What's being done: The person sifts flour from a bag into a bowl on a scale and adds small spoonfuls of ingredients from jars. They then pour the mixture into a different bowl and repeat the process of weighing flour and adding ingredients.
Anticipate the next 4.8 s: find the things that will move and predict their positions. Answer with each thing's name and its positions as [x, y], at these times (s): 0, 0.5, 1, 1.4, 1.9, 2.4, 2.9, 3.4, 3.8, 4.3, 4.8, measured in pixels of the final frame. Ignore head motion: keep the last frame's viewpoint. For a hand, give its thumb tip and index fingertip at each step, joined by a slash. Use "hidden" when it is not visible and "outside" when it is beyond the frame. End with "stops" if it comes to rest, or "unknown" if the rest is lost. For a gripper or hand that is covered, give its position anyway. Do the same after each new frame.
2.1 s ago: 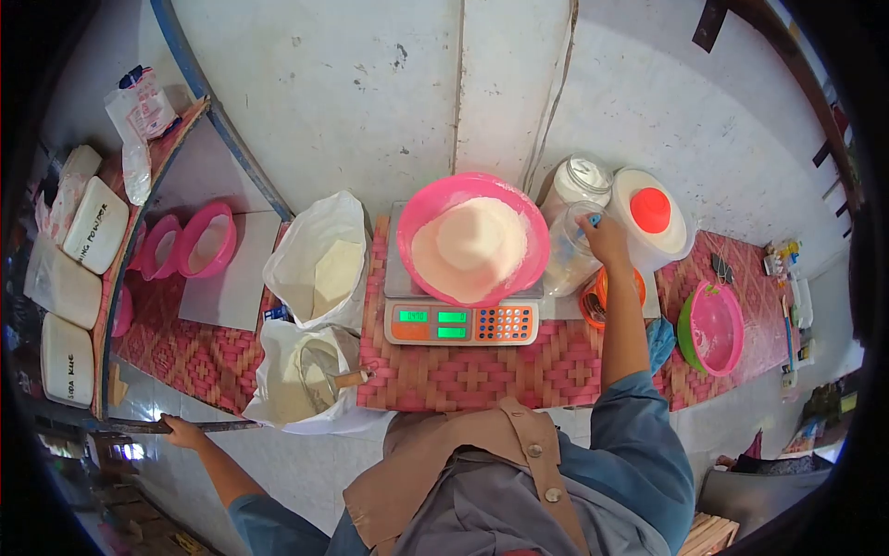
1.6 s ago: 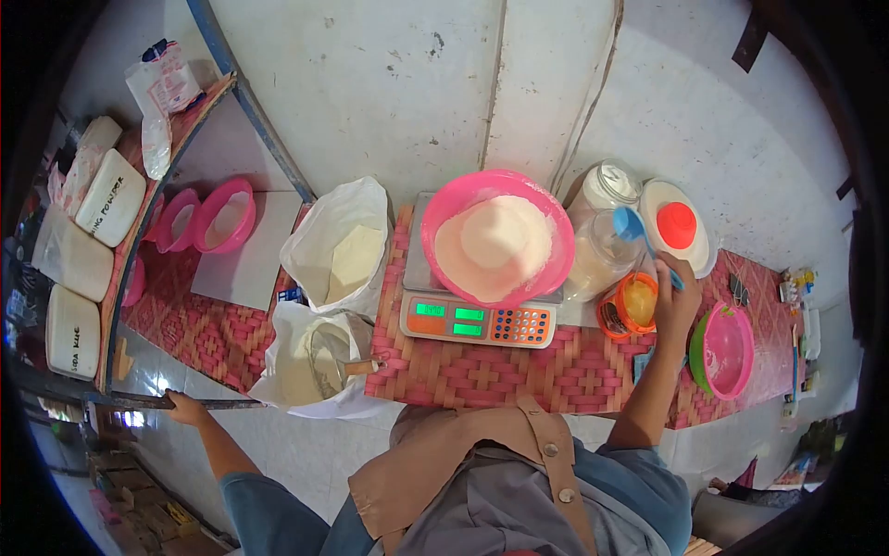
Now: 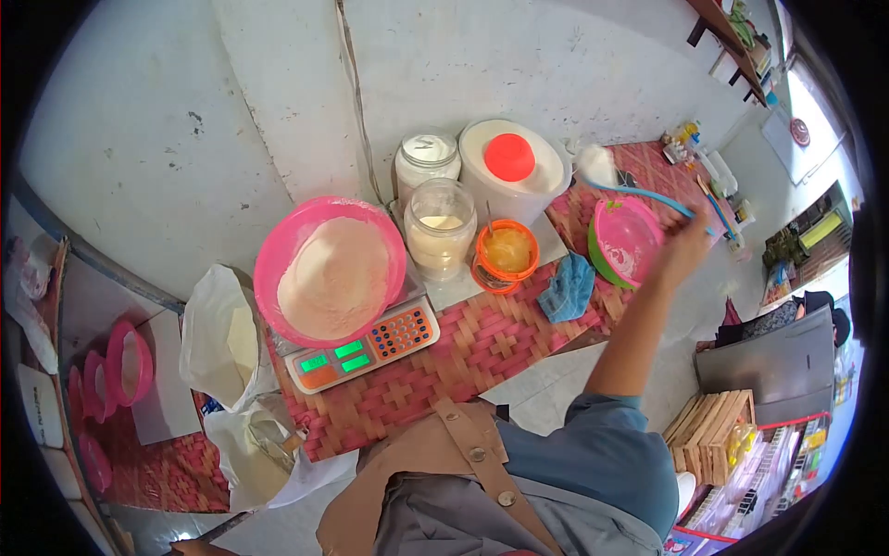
blue plastic long-handled spoon: [650, 197] [626, 268] [406, 214] [353, 263] [398, 241] [641, 245] [634, 221] [435, 218] [443, 209] [481, 197] [371, 267]
right hand: [703, 210]/[687, 208] [621, 281]/[627, 273] [463, 234]/[459, 222] [372, 249]/[371, 248] [462, 210]/[450, 215] [645, 267]/[648, 262] [645, 257]/[647, 247] [432, 218]/[438, 211] [453, 182]/[453, 196] [533, 170]/[520, 176] [419, 325]/[409, 314]

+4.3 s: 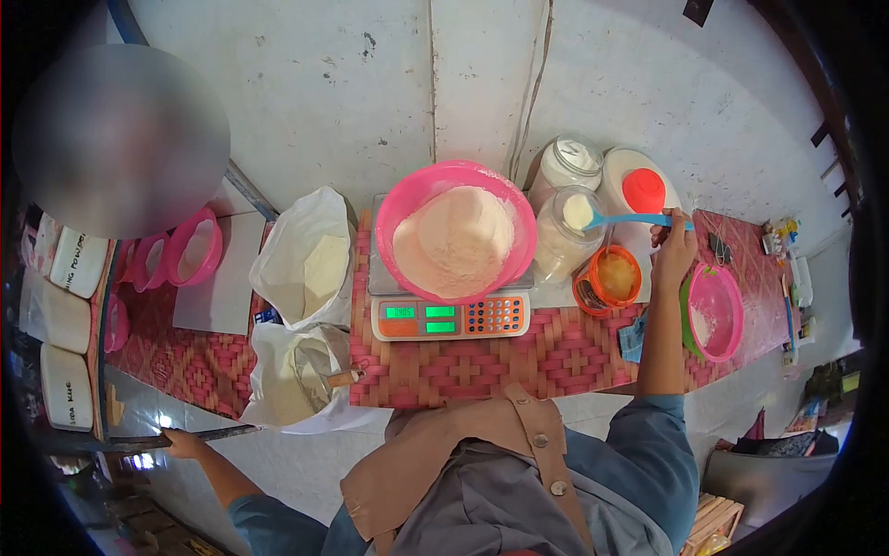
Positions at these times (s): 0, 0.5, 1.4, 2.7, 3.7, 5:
blue plastic long-handled spoon: [625, 218] [513, 242] [585, 224] [512, 246] [582, 145] [608, 152]
left hand: [162, 427]/[165, 429] [161, 427]/[164, 429] [162, 427]/[166, 429] [161, 427]/[165, 430] [307, 540]/[238, 513] outside
right hand: [676, 212]/[662, 213] [538, 311]/[535, 298] [591, 199]/[597, 202] [549, 306]/[546, 295] [592, 124]/[589, 129] [652, 165]/[642, 160]

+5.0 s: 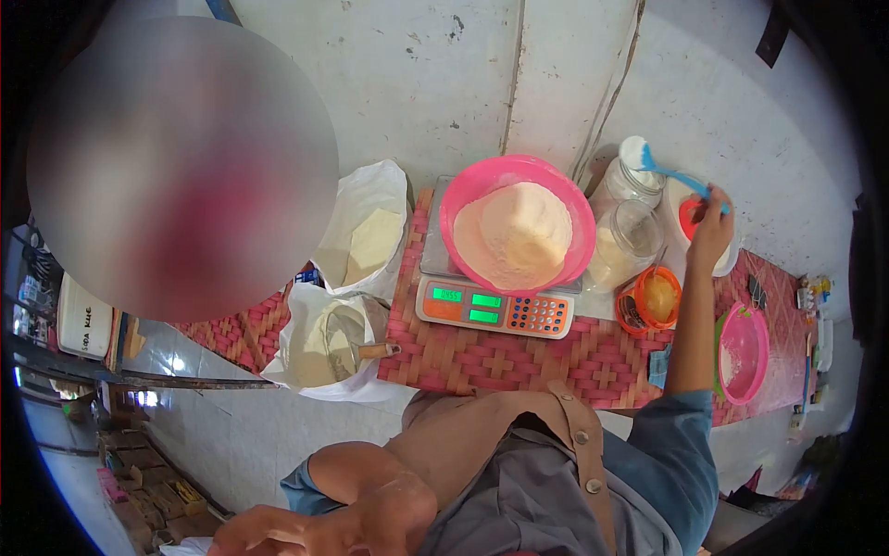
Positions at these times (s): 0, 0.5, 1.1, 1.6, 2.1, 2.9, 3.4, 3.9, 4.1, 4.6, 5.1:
blue plastic long-handled spoon: [672, 174] [565, 256] [643, 244] stops
round pink plastic bowl: [517, 225] [517, 225] [517, 225] [385, 233] [203, 331] [176, 299] [161, 278] stops
pink plastic bowl with broken rim: [743, 353] [743, 353] [743, 353] [743, 353] [743, 353] [743, 353] [757, 348] [766, 344] [791, 279] [495, 213] [465, 222]
left hand: outside outside outside [226, 447]/[219, 446] [223, 478]/[217, 482] [165, 375]/[149, 372] unknown
right hand: [714, 194]/[705, 188] [592, 329]/[591, 316] [624, 276]/[619, 272] [443, 275]/[435, 271] [223, 316]/[222, 317] [452, 266]/[470, 251] unknown

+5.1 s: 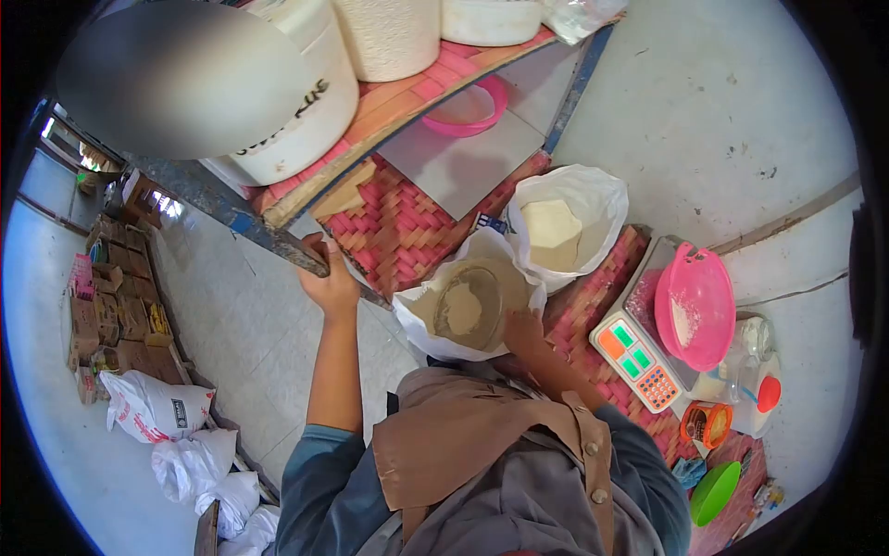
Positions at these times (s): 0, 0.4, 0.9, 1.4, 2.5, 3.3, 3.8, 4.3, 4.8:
metal sieve with wooden handle: [468, 304] [480, 295] [478, 293] [445, 303] [484, 308] [723, 317] [718, 317] [719, 321] [726, 320]
right hand: [507, 327]/[512, 320] [491, 315]/[496, 315] [482, 321]/[487, 319] [453, 335]/[463, 331] [523, 377]/[541, 361] [712, 391]/[712, 403] [712, 383]/[714, 402] stops

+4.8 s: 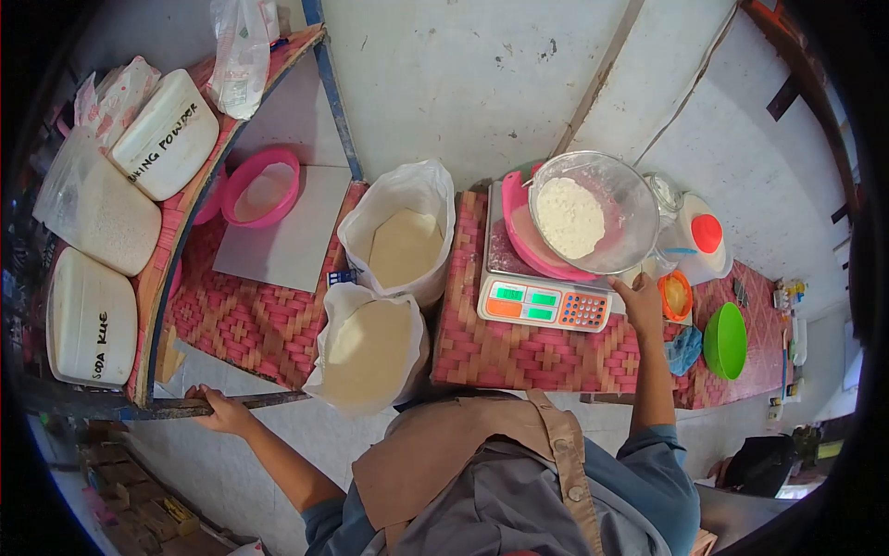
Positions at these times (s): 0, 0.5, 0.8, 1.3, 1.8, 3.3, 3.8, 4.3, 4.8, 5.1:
blue plastic long-handled spoon: [678, 250] [678, 250] [678, 250] [678, 250] [678, 250] [678, 250] [678, 250] [678, 250] [662, 243] [679, 228]
metal sieve with wooden handle: [593, 213] [585, 218] [588, 216] [591, 215] [590, 213] [380, 342] [370, 340] stops
right hand: [615, 281]/[634, 295] [614, 283]/[635, 295] [614, 281]/[633, 295] [614, 283]/[632, 296] [610, 282]/[631, 294] [437, 378]/[442, 361] [422, 347]/[416, 330] [685, 242]/[691, 236] [664, 230]/[668, 229] [686, 219]/[686, 217]

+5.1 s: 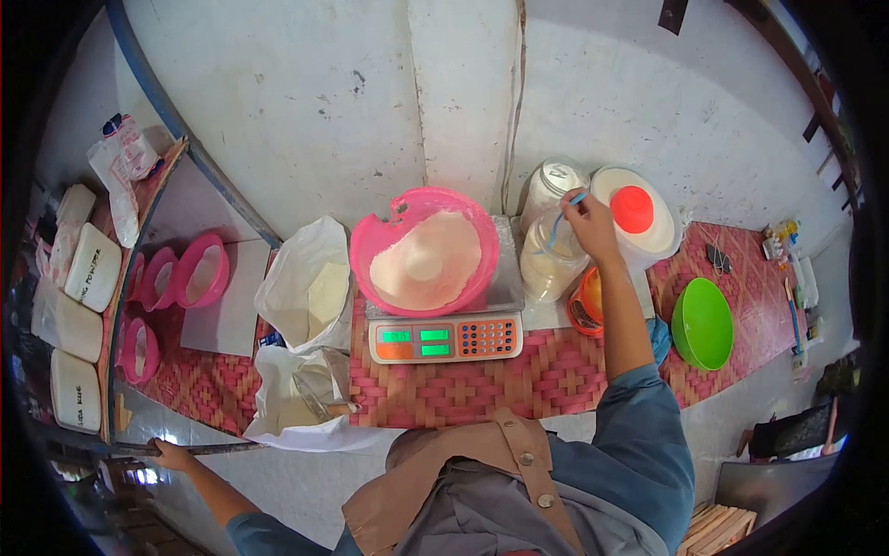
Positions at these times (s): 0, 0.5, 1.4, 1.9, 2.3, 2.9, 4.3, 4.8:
blue plastic long-handled spoon: [561, 220] [603, 245] [527, 253] [561, 246] [560, 222] [610, 244] [559, 168] [593, 167]
right hand: [565, 206]/[568, 203] [648, 231]/[640, 232] [559, 292]/[559, 281] [566, 223]/[574, 227] [568, 202]/[575, 203] [656, 239]/[649, 239] [561, 154]/[564, 161] [621, 146]/[612, 154]

